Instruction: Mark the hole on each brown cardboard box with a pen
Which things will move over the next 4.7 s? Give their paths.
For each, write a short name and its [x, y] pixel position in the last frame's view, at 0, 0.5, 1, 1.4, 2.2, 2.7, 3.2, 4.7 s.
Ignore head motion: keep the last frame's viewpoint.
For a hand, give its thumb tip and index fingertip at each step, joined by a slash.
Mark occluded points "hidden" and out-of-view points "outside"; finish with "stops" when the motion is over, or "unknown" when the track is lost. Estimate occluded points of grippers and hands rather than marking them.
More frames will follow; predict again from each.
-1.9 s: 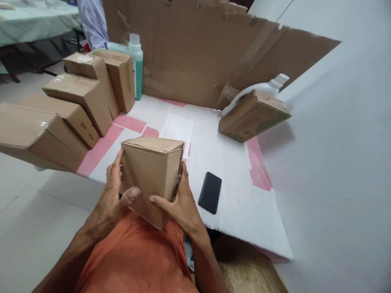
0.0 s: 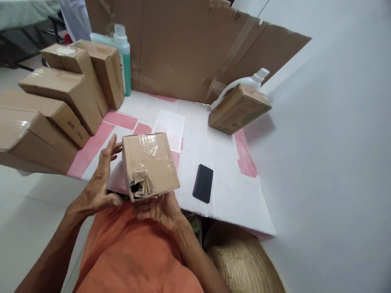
brown cardboard box with torn corner hole: [150, 167] [146, 169] [125, 170] [124, 174] [142, 166] [141, 177] [142, 191] [145, 219]
clear pen with black grip: hidden hidden [174, 160] [174, 149] [193, 145] [202, 149] [215, 184] [179, 166]
left hand: [127, 200]/[120, 137] [117, 188]/[123, 194] [113, 150]/[99, 123] [128, 150]/[119, 128] [147, 136]/[146, 138] [151, 148]/[153, 141] [148, 157]/[149, 150] [148, 183]/[146, 170]
right hand: [159, 174]/[137, 189] [183, 160]/[167, 169] [163, 144]/[142, 158] [169, 147]/[158, 153] [183, 149]/[185, 153] [177, 149]/[172, 146] [178, 171]/[172, 172] [153, 177]/[155, 179]

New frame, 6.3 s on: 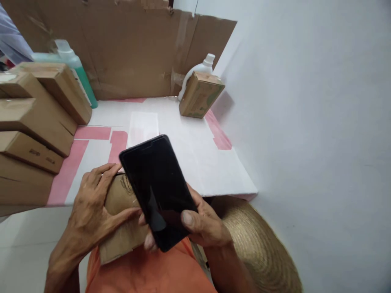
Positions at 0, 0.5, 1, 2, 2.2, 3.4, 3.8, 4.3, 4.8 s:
brown cardboard box with torn corner hole: [121, 220] [119, 219] [116, 219] [128, 211] [128, 211] [120, 176] [122, 174] [143, 128] [214, 103]
black smartphone: [159, 192] [156, 200] [153, 206] [177, 166] [178, 165] [179, 169] stops

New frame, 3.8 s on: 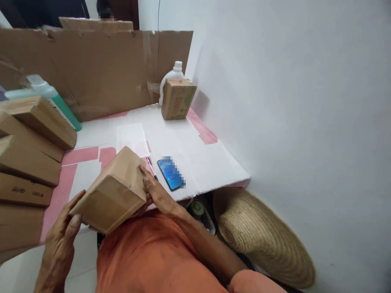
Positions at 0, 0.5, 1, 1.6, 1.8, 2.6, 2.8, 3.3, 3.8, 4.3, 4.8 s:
brown cardboard box with torn corner hole: [113, 191] [127, 143] [191, 107] [187, 112] stops
brown cardboard box with black-scribbled hole: [20, 228] [20, 228] [20, 228] [20, 228] [20, 228] [72, 192] [104, 186] [119, 160] [122, 168] [138, 211] [143, 226]
left hand: [79, 208]/[81, 192] [113, 145]/[114, 142] unknown
right hand: [144, 173]/[139, 164] [147, 144]/[146, 144] [197, 105]/[197, 110] [137, 155]/[138, 160] [103, 171]/[106, 176] [100, 191]/[100, 185] [128, 174]/[128, 179] [153, 153]/[137, 162] [157, 159]/[137, 162] [145, 183]/[157, 190] [119, 195]/[126, 188]

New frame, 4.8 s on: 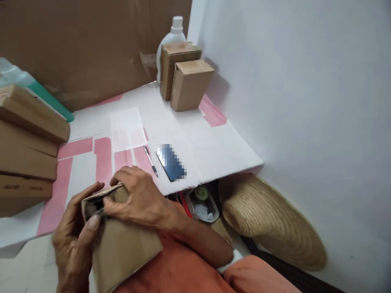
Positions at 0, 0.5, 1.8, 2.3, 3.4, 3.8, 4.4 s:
clear pen with black grip: [151, 161] [151, 161] hidden [172, 164] [166, 181] [168, 141] [147, 155]
left hand: [100, 205]/[95, 186] [108, 211]/[98, 189] [93, 211]/[90, 195] [99, 214]/[101, 195] [114, 225]/[101, 191] [106, 222]/[98, 191] [97, 217]/[91, 189]

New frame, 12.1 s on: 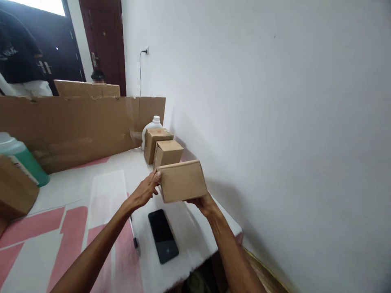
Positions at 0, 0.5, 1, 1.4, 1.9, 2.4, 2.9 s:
brown cardboard box with black-scribbled hole: [182, 181] [182, 168] [163, 170] stops
flat printed brown cardboard box with ringed hole: outside outside outside outside [27, 261] [56, 229] [81, 232]
left hand: [160, 171]/[163, 174] [163, 161]/[165, 170] unknown
right hand: [188, 181]/[185, 182] [198, 169]/[189, 172] [132, 201]/[136, 205] outside [80, 230]/[82, 230] [107, 198]/[94, 205] [100, 211]/[110, 205]

